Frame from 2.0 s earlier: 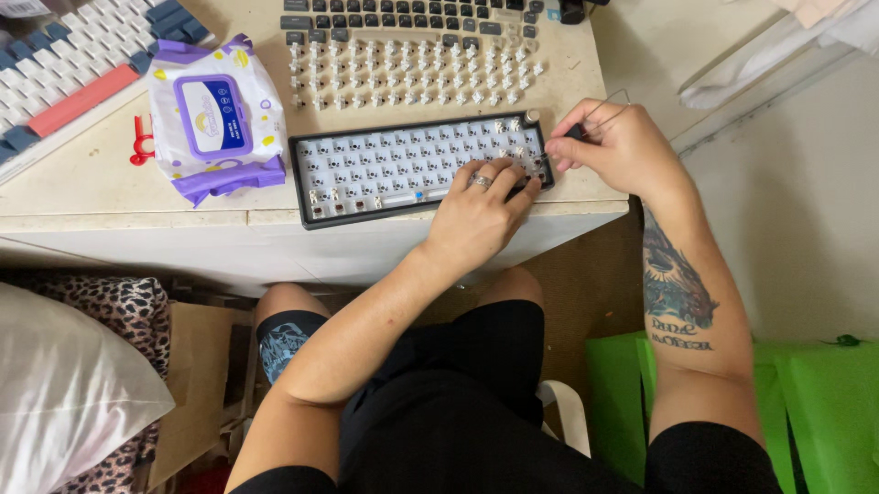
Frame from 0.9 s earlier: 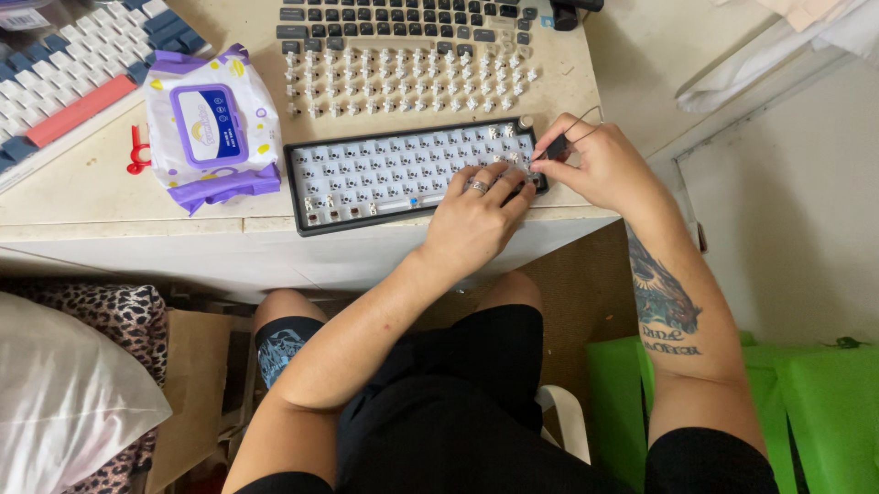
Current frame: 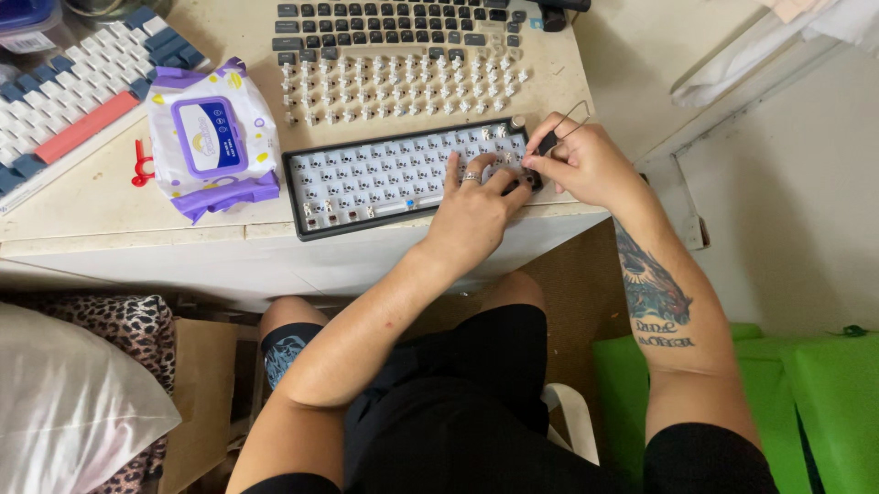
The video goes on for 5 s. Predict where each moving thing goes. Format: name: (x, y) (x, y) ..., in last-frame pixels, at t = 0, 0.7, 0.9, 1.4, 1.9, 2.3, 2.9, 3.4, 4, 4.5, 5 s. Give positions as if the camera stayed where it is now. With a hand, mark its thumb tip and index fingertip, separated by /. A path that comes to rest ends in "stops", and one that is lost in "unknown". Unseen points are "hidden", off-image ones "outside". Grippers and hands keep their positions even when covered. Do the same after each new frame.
black keyboard case with white plate: (409, 177) (414, 178) (414, 176) (427, 172) (427, 172) (427, 172) (427, 172) (427, 172) (425, 168) (432, 169) (433, 171)
black-handled switch and keycap puller: (548, 141) (554, 140) (556, 140) (612, 111) (626, 109) (608, 131) (609, 135) (611, 138) (609, 134) (555, 89) (552, 102)
small white keyboard switch: (523, 162) (528, 161) (530, 160) (562, 124) (578, 98) hidden hidden hidden hidden hidden hidden
left hand: (502, 208)/(524, 189) (500, 208)/(526, 188) (496, 207)/(527, 185) (538, 154)/(539, 131) (575, 100)/(569, 91) (534, 96)/(527, 83) (523, 102)/(518, 95) (534, 82)/(525, 72) (462, 219)/(448, 131) (430, 234)/(402, 127) (432, 234)/(405, 133)
right hand: (528, 162)/(536, 153) (534, 159)/(541, 152) (534, 157)/(541, 151) (577, 114)/(592, 104) (607, 104)/(615, 99) (585, 131)/(595, 125) (586, 134)/(595, 129) (587, 135)/(596, 130) (583, 132)/(588, 129) (535, 102)/(535, 84) (526, 103)/(531, 94)

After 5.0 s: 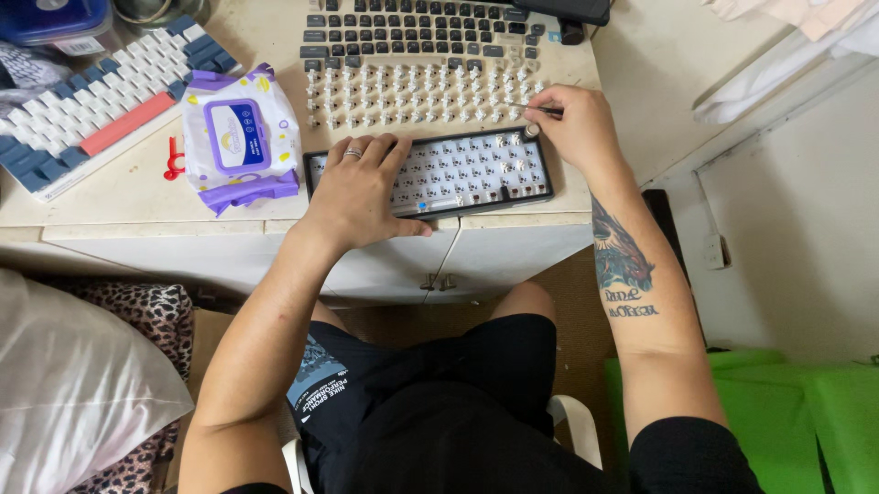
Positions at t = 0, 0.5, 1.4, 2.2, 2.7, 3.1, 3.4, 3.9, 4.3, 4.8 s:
black keyboard case with white plate: (429, 177) (489, 180) (507, 173) (508, 173) (543, 155) stops
black-handled switch and keycap puller: (551, 110) (584, 111) (425, 156) (537, 196) (580, 148) (575, 161) (544, 191) (520, 200) (511, 190) (502, 178)
purple and white wet wipes pack: (242, 139) (242, 139) (229, 156) (237, 147) stops
left hand: (426, 238)/(401, 139) (487, 242)/(465, 140) (298, 171)/(288, 131) (423, 236)/(392, 189) (475, 226)/(438, 178) (475, 212)/(455, 185) (470, 208)/(455, 171) (471, 218)/(457, 167) stops
right hand: (524, 110)/(531, 102) (550, 103)/(552, 98) (400, 160)/(399, 156) (512, 193)/(517, 175) (555, 151)/(559, 134) (550, 164)/(554, 143) (523, 199)/(520, 181) (506, 213)/(498, 192) (500, 209)/(492, 191) (492, 201)/(483, 183)

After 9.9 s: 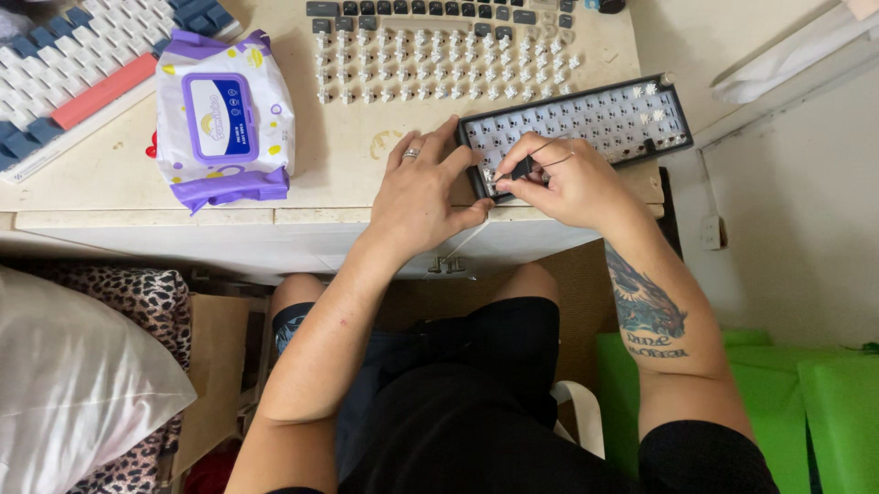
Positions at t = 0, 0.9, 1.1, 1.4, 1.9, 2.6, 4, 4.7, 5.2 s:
black keyboard case with white plate: (575, 137) (574, 138) (574, 137) (575, 139) (575, 138) (616, 135) stops
black-handled switch and keycap puller: (522, 167) (529, 177) (527, 176) (531, 174) (563, 147) (491, 157) (475, 165) (575, 128) (592, 120)
small white keyboard switch: (493, 188) (495, 190) (494, 190) (497, 189) (506, 159) (421, 151) hidden (360, 104) (360, 104)
left hand: (482, 211)/(476, 161) (488, 212)/(472, 144) (490, 213)/(472, 145) (492, 212)/(475, 146) (492, 197)/(471, 141) (417, 164)/(412, 147) (366, 114)/(362, 101) (411, 155)/(398, 144) (416, 153)/(404, 141)
right hand: (500, 186)/(505, 173) (508, 193)/(513, 177) (507, 191)/(512, 177) (511, 189)/(516, 172) (530, 156)/(551, 141) (467, 164)/(469, 149) (456, 170)/(449, 154) (562, 126)/(562, 106) (579, 118)/(580, 100)

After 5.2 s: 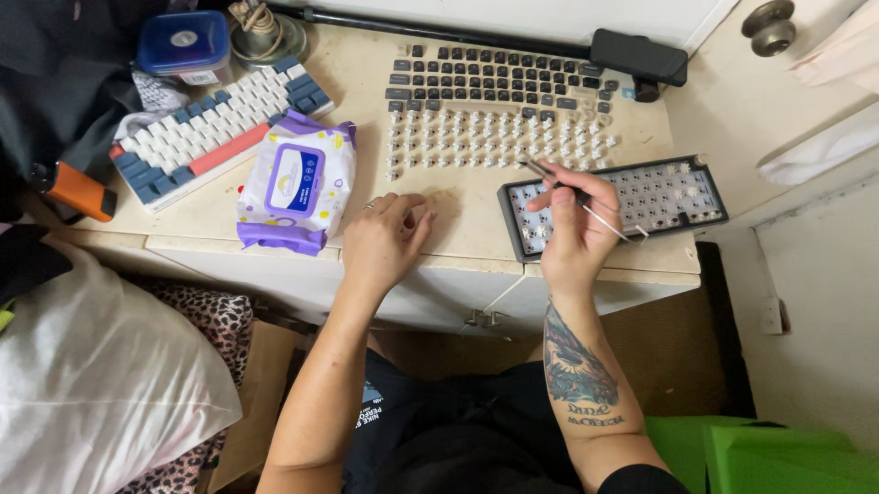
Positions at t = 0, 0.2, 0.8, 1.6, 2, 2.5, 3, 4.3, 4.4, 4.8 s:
black keyboard case with white plate: (613, 207) (613, 207) (608, 203) (599, 207) (597, 205) (591, 207) stops
black-handled switch and keycap puller: (575, 195) (588, 197) (612, 217) (605, 232) (603, 237) (592, 239) (572, 247) (555, 233) stops
left hand: (430, 215)/(421, 204) (431, 219)/(422, 208) (542, 269)/(528, 198) (521, 266)/(502, 205) (521, 265)/(500, 205) (516, 268)/(495, 212) (513, 267)/(493, 214) stops
right hand: (563, 193)/(566, 177) (574, 194)/(578, 178) (592, 212)/(599, 201) (582, 229)/(592, 217) (575, 237)/(587, 225) (569, 244)/(576, 231) (550, 256)/(554, 240) (541, 249)/(534, 238) stops

